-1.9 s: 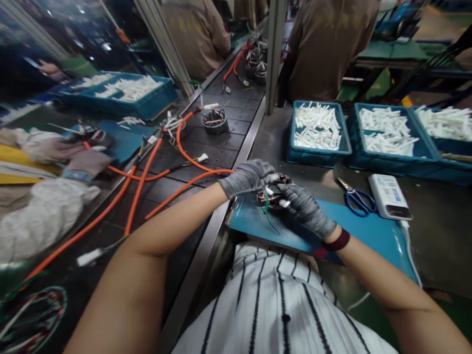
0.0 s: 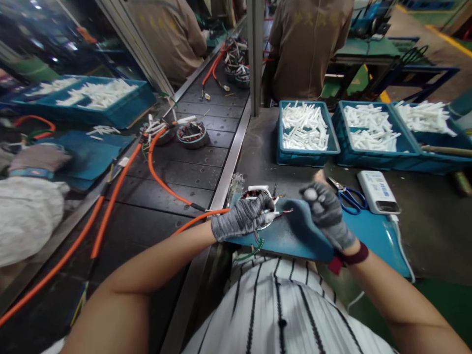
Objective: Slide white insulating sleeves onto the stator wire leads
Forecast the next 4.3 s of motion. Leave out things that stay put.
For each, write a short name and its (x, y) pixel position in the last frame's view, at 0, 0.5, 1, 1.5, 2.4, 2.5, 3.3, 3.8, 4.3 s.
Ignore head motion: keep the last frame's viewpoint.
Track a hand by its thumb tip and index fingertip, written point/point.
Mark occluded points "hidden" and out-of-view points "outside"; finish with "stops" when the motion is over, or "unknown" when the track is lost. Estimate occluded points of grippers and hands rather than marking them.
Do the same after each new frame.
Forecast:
white insulating sleeve: hidden (291, 214) (297, 219) (282, 217) (281, 221) (287, 219) (268, 231) (271, 223) (272, 221)
left hand: (274, 214)/(273, 209) (273, 219)/(275, 212) (274, 218)/(276, 213) (274, 219)/(279, 212) (272, 218)/(271, 212) (273, 219)/(271, 215) (265, 215)/(265, 218) (265, 213)/(268, 208) (263, 209)/(264, 207)
right hand: (303, 192)/(293, 191) (292, 216)/(290, 221) (298, 218)/(293, 206) (290, 220)/(285, 216) (284, 212)/(281, 229) (285, 223)/(284, 222) (277, 211)/(279, 219) (313, 129)/(314, 129) (306, 206)/(305, 204)

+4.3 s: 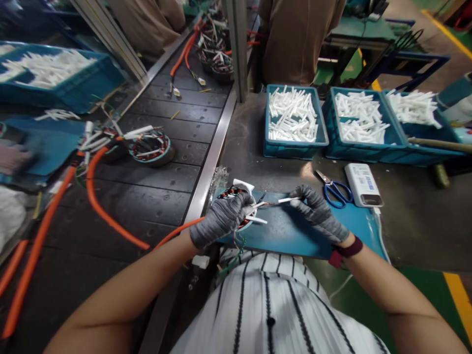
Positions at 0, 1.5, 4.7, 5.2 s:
wound stator with orange cable: (151, 148) (151, 148) hidden (252, 199)
white insulating sleeve: (288, 200) (261, 210) hidden hidden
right hand: (292, 203)/(291, 200) (268, 214)/(266, 210) (276, 197)/(278, 204) (255, 222)/(246, 208)

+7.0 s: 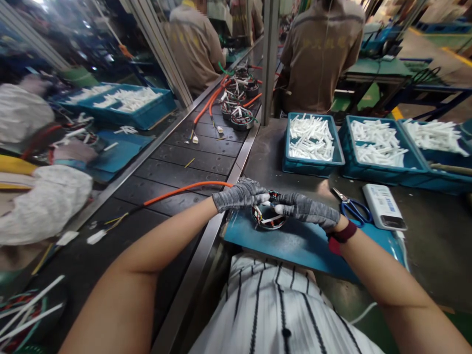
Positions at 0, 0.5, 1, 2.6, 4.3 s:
wound stator with orange cable: (269, 211) (270, 212) (269, 214) (121, 165) (121, 165)
left hand: (268, 197)/(258, 203) (271, 208)/(270, 201) (276, 202)/(266, 198) (206, 153)/(202, 146) unknown
right hand: (281, 211)/(262, 200) (286, 197)/(275, 189) (289, 206)/(277, 198) (289, 202)/(288, 202) (283, 222)/(282, 204)

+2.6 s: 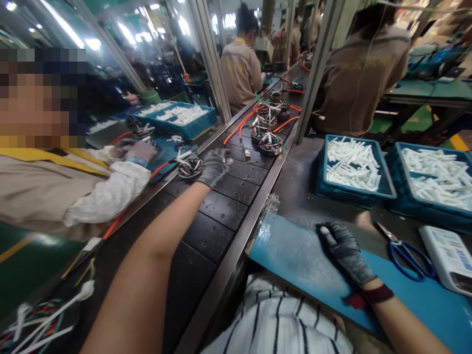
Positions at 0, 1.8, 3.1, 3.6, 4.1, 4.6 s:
wound stator with orange cable: (271, 145) hidden (302, 252) (306, 272) (313, 269) (309, 266)
right hand: (322, 229)/(319, 227) (316, 251)/(315, 230) (328, 257)/(320, 249) (310, 251)/(301, 249) (322, 249)/(308, 235) (332, 272)/(337, 248)

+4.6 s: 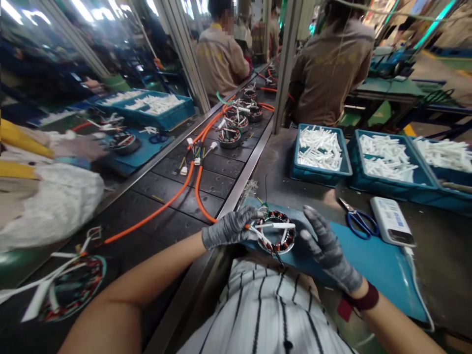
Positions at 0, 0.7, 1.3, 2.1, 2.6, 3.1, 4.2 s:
wound stator with orange cable: (275, 232) (253, 200) (257, 199) stops
white insulating sleeve: hidden hidden hidden hidden (296, 203) (295, 210) (287, 207)
left hand: (258, 237)/(262, 218) (263, 216)/(262, 210) (266, 211)/(268, 208) (271, 206)/(271, 201) stops
right hand: (299, 240)/(301, 218) (271, 210)/(269, 207) (275, 210)/(278, 221) (309, 152)/(307, 153) (295, 202)/(288, 197) (292, 204)/(283, 202) (286, 190)/(286, 188)

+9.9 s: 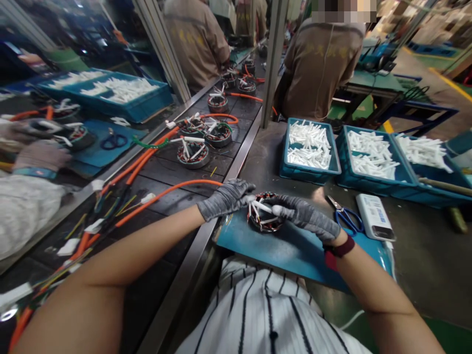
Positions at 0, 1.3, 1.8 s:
wound stator with orange cable: (265, 212) (251, 201) (251, 200)
left hand: (255, 199)/(255, 193) (260, 220)/(262, 214) (268, 215)/(267, 209)
right hand: (266, 210)/(256, 202) (268, 225)/(259, 232) unknown

